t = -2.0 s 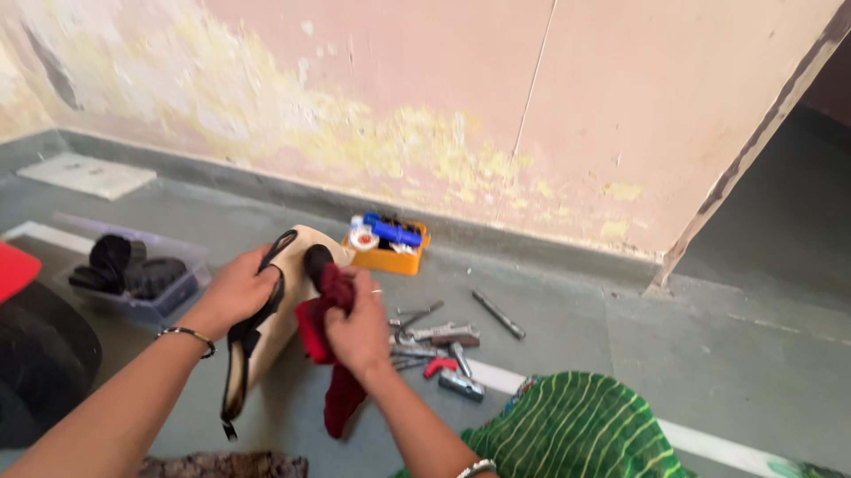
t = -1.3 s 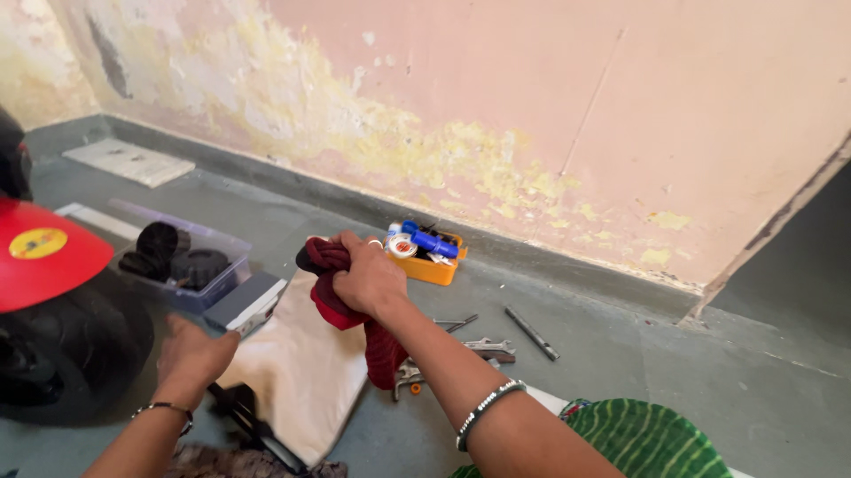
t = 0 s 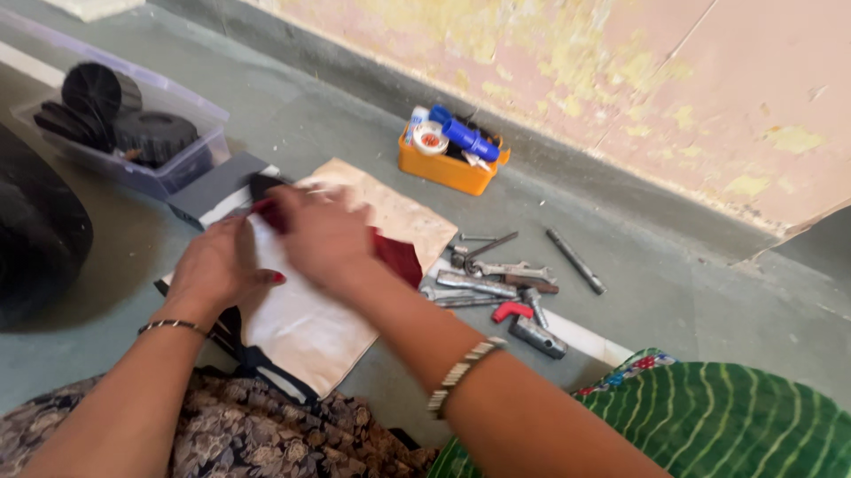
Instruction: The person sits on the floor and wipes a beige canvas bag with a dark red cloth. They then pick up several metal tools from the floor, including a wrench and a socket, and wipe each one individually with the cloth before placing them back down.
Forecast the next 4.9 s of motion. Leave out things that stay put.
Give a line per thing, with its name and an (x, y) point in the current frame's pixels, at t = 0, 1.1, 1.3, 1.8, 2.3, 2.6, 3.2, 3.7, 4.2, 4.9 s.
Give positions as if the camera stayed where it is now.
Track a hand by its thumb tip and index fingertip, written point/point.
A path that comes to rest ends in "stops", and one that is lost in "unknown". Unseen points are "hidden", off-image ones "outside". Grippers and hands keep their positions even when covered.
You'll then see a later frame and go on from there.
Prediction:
beige canvas bag with black handles: (332, 292) (304, 267) (304, 267) (304, 267) (304, 267) (304, 267) (308, 254) (293, 65) (300, 256) (279, 250)
dark red and black cloth: (348, 239) (349, 260) (356, 284) (396, 264) (379, 233) (397, 243) (354, 351) (243, 228) (476, 294) (410, 330)
left hand: (278, 273)/(246, 220) (259, 270)/(251, 224) (250, 266)/(246, 221) (254, 242)/(252, 206) (284, 284)/(265, 225) (287, 281)/(267, 222) (225, 264)/(189, 248) (225, 52)/outside (363, 288)/(336, 256) (296, 273)/(299, 202)
right hand: (294, 243)/(280, 191) (273, 278)/(268, 237) (299, 301)/(275, 271) (352, 274)/(351, 242) (332, 230)/(317, 192) (351, 232)/(336, 194) (328, 318)/(332, 266) (206, 126)/(243, 33) (440, 245)/(436, 216) (364, 320)/(333, 270)

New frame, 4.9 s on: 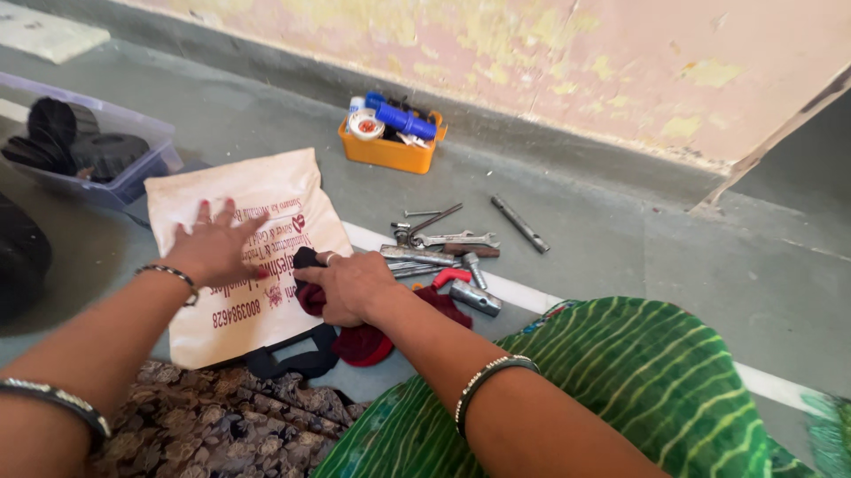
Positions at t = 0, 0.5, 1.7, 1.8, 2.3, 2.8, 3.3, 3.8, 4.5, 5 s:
beige canvas bag with black handles: (247, 259) (242, 267) (217, 231) (217, 231) (209, 237) stops
dark red and black cloth: (372, 319) (349, 305) (452, 274) (451, 284) (412, 292) (411, 287) (399, 275) (389, 289) (355, 305) (363, 308)
L-shaped metal rod wrench: hidden hidden (378, 267) (378, 267) (363, 254) (347, 239) hidden hidden (268, 228) (273, 235)
left hand: (269, 279)/(267, 215) (247, 263)/(252, 216) (326, 268)/(319, 240) (349, 265)/(348, 244) (364, 266)/(362, 262) (317, 210)/(313, 231) (281, 215)/(288, 221) (289, 218)/(297, 232) (242, 215)/(256, 230) (247, 213)/(255, 225)
right hand: (325, 312)/(294, 270) (303, 276)/(279, 256) (439, 244)/(458, 222) (425, 255)/(446, 237) (398, 250)/(413, 238) (400, 227)/(415, 228) (294, 247)/(312, 210) (294, 250)/(308, 209) (290, 259)/(295, 222) (298, 270)/(305, 225)

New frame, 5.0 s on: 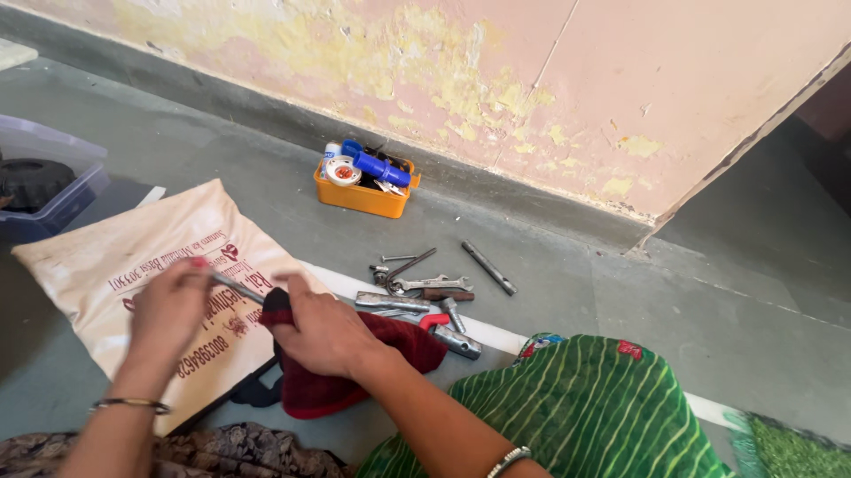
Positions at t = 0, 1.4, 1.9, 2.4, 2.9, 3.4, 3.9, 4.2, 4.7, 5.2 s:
dark red and black cloth: (346, 365) (319, 393) (383, 382) (343, 369) (334, 339) (316, 347) (325, 369) (320, 351) (313, 354) (303, 351)
L-shaped metal rod wrench: (242, 289) (234, 296) (267, 304) (304, 312) (254, 296) (212, 264) (210, 280) (224, 286) (203, 281) (183, 275)
left hand: (213, 267)/(218, 279) (247, 291)/(267, 295) (258, 287)/(268, 320) (297, 301)/(284, 347) (234, 261)/(269, 257) (192, 255)/(229, 252) (162, 254)/(181, 258) (198, 261)/(224, 249) (181, 253)/(235, 241) (214, 271)/(212, 262)
right hand: (279, 330)/(283, 281) (261, 328)/(280, 332) (264, 288)/(266, 237) (327, 249)/(311, 283) (364, 225)/(329, 227) (243, 306)/(257, 249) (258, 292)/(270, 322) (254, 267)/(266, 231) (238, 295)/(259, 257) (265, 296)/(306, 313)

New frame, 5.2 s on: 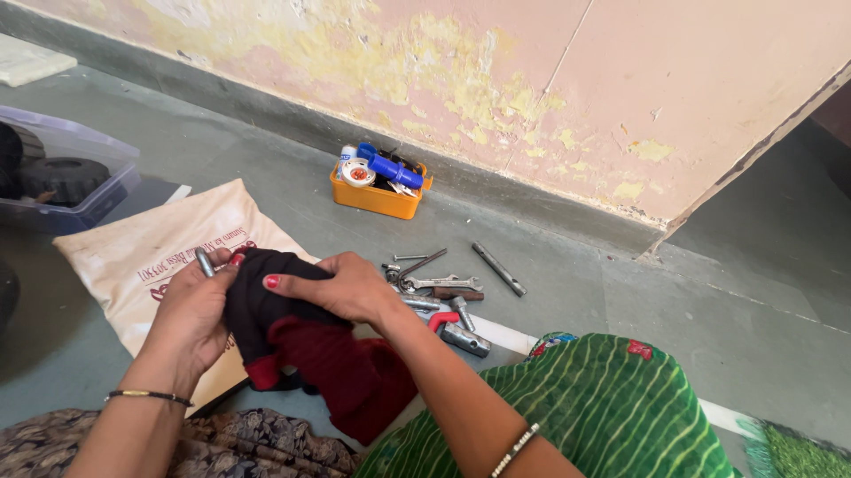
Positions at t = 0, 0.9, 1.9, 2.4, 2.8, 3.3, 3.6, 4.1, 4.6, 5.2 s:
dark red and black cloth: (316, 343) (310, 371) (290, 339) (341, 265) (316, 355) (320, 367) (317, 350) (316, 352) (358, 253) (340, 337)
L-shaped metal rod wrench: (207, 270) (204, 318) (195, 343) (248, 215) (303, 191) (256, 211) (272, 214) (254, 211) (285, 238) (239, 251)
left hand: (236, 266)/(234, 258) (271, 307)/(259, 274) (233, 202)/(261, 234) (215, 154)/(273, 157) (291, 157)/(327, 153) (238, 173)/(262, 168) (277, 202)/(290, 208) (246, 200)/(260, 191) (267, 242)/(271, 255) (270, 216)/(290, 227)
right hand: (281, 289)/(320, 308) (253, 244)/(232, 264) (301, 240)/(300, 272) (344, 186)/(311, 175) (310, 220)/(329, 207) (285, 255)/(296, 259) (289, 250)/(291, 258) (278, 256)/(278, 277) (330, 211)/(333, 205) (371, 206)/(346, 240)

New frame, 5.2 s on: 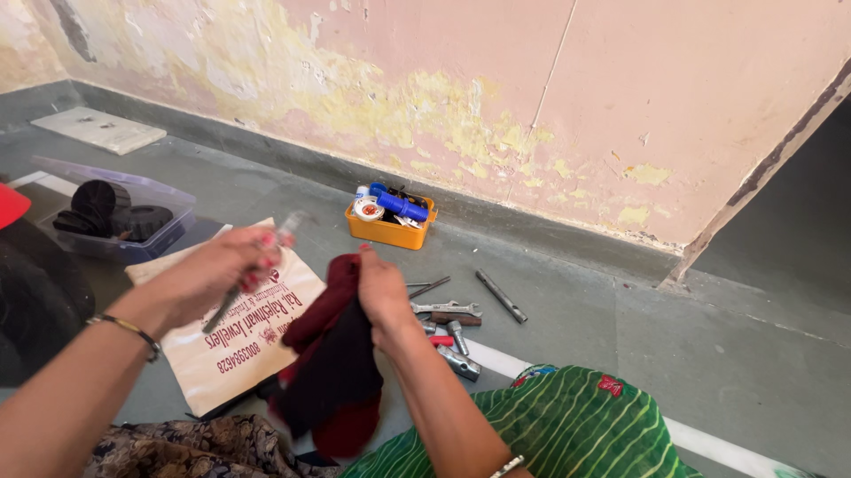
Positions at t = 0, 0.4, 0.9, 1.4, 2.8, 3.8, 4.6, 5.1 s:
beige canvas bag with black handles: (233, 321) (233, 321) (223, 322) (231, 315) (231, 315) (201, 290) (220, 307) (220, 307)
dark red and black cloth: (335, 356) (411, 353) (379, 395) (376, 394) (374, 397) (315, 393) (431, 393) (431, 390)
L-shaped metal rod wrench: (250, 279) (309, 317) (312, 351) (298, 335) (285, 342) hidden hidden hidden
silver open-ended wrench: (390, 338) (390, 338) (390, 338) (390, 338) (390, 338) (390, 338) (390, 338) (362, 357)
left hand: (276, 250)/(294, 259) (308, 323)/(304, 340) (262, 401)/(286, 380) (263, 338)/(264, 334) (270, 353)/(272, 345) (253, 296)/(252, 292) (363, 364)/(366, 326) (366, 370)/(359, 355)
right hand: (363, 240)/(345, 270) (314, 325)/(321, 298) (339, 335)/(354, 327) (336, 331)/(355, 327) (325, 330)/(347, 329) (277, 330)/(284, 315) (385, 350)/(390, 312) (381, 356)/(382, 321)

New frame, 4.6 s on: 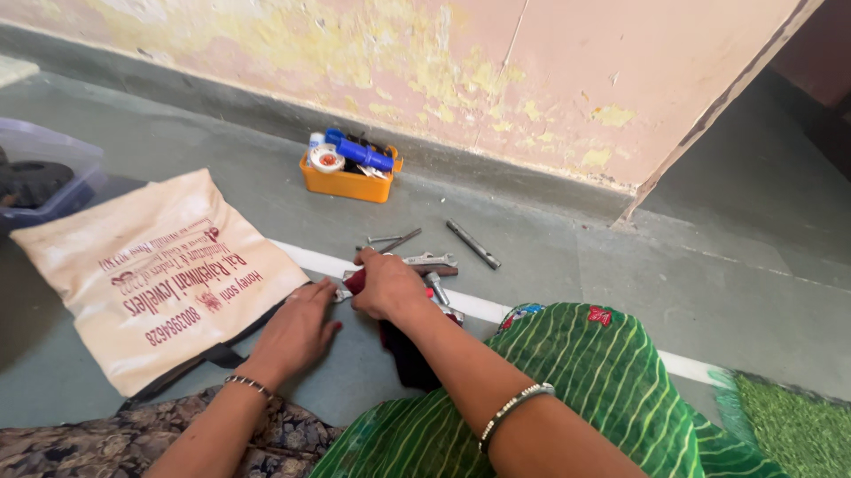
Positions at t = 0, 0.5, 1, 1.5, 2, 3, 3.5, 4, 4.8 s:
dark red and black cloth: (410, 339) (408, 337) (360, 318) (360, 296) (308, 334) (269, 286) (305, 341) (328, 344) (278, 330)
silver open-ended wrench: (343, 293) (341, 302) (298, 231) (268, 238) (259, 228) (234, 238) (221, 252) (223, 266) (218, 248)
left hand: (337, 318)/(337, 279) (338, 325)/(329, 310) (287, 241)/(294, 245) (242, 233)/(259, 244) (261, 239)/(277, 254) (252, 252)/(269, 257) (229, 262)/(247, 266) (188, 256)/(206, 252) (214, 252)/(227, 254)
right hand: (360, 302)/(361, 264) (355, 308)/(351, 273) (299, 290)/(301, 227) (317, 246)/(338, 224) (276, 270)/(282, 239) (249, 262)/(278, 215) (251, 292)/(268, 264) (282, 296)/(290, 266) (245, 294)/(256, 278)

